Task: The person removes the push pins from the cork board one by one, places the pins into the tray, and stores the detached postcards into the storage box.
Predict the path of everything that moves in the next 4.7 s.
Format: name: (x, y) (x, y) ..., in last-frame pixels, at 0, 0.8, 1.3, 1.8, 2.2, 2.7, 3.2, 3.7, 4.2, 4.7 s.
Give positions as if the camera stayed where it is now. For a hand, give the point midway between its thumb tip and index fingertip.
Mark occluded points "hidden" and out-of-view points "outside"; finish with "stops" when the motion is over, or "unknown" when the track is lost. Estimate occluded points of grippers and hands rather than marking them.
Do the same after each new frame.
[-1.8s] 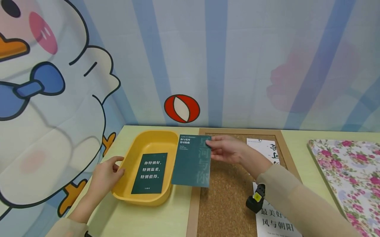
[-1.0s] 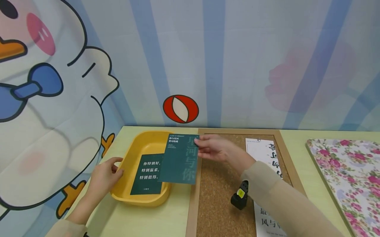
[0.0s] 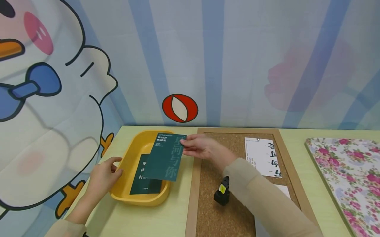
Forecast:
dark green postcard with large faint characters: (165, 157) (152, 160) (149, 162) (144, 169) (143, 172) (145, 175) stops
left hand: (127, 161) (127, 161) (127, 161) (127, 161) (127, 161) (127, 161) (127, 161) (127, 158) (134, 154) (165, 165)
right hand: (184, 137) (169, 142) (166, 143) (157, 149) (157, 152) (158, 151) (163, 148) (176, 142) (194, 138) (217, 142)

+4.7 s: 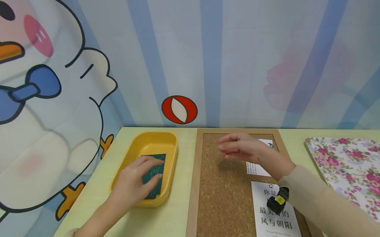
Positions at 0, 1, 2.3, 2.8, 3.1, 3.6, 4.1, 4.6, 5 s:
left hand: (165, 166) (212, 212) (259, 222) (261, 225) stops
right hand: (217, 142) (260, 157) (269, 172) (265, 179) stops

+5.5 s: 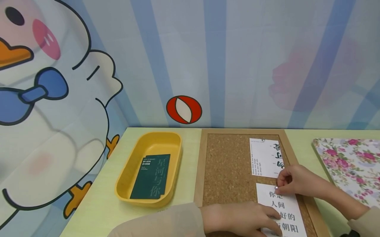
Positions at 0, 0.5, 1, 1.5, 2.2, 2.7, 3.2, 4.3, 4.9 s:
silver push pin: (276, 188) (277, 187) (276, 188) (276, 187) (276, 187) (276, 186) (278, 184) (317, 170) (337, 166)
right hand: (269, 184) (269, 183) (268, 184) (268, 184) (270, 184) (268, 183) (272, 180) (307, 168) (324, 162)

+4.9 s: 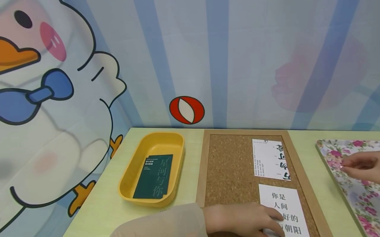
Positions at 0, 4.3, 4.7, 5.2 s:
left hand: (269, 230) (269, 227) (266, 224) (251, 206)

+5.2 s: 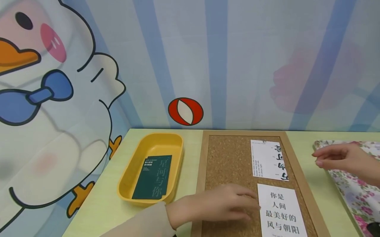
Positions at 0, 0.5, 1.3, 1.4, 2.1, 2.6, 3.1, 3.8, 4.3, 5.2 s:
left hand: (249, 206) (218, 187) (154, 166) (150, 165) (134, 164) stops
right hand: (305, 155) (294, 162) (281, 173) (281, 174) (277, 179) (274, 181) (274, 183) (275, 188) (275, 188) (277, 182)

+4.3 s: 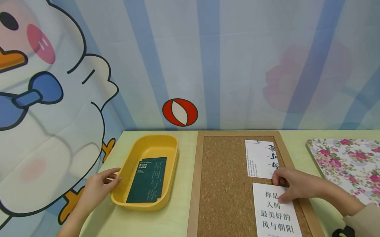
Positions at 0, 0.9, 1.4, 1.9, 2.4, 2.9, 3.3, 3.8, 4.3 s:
white postcard with four lines of black characters: (277, 213) (276, 211) (276, 211) (268, 204) (269, 199) (269, 194) (264, 189) (258, 185) (249, 178)
right hand: (270, 187) (272, 182) (271, 182) (269, 177) (269, 171) (266, 166) (263, 162) (257, 158) (250, 153)

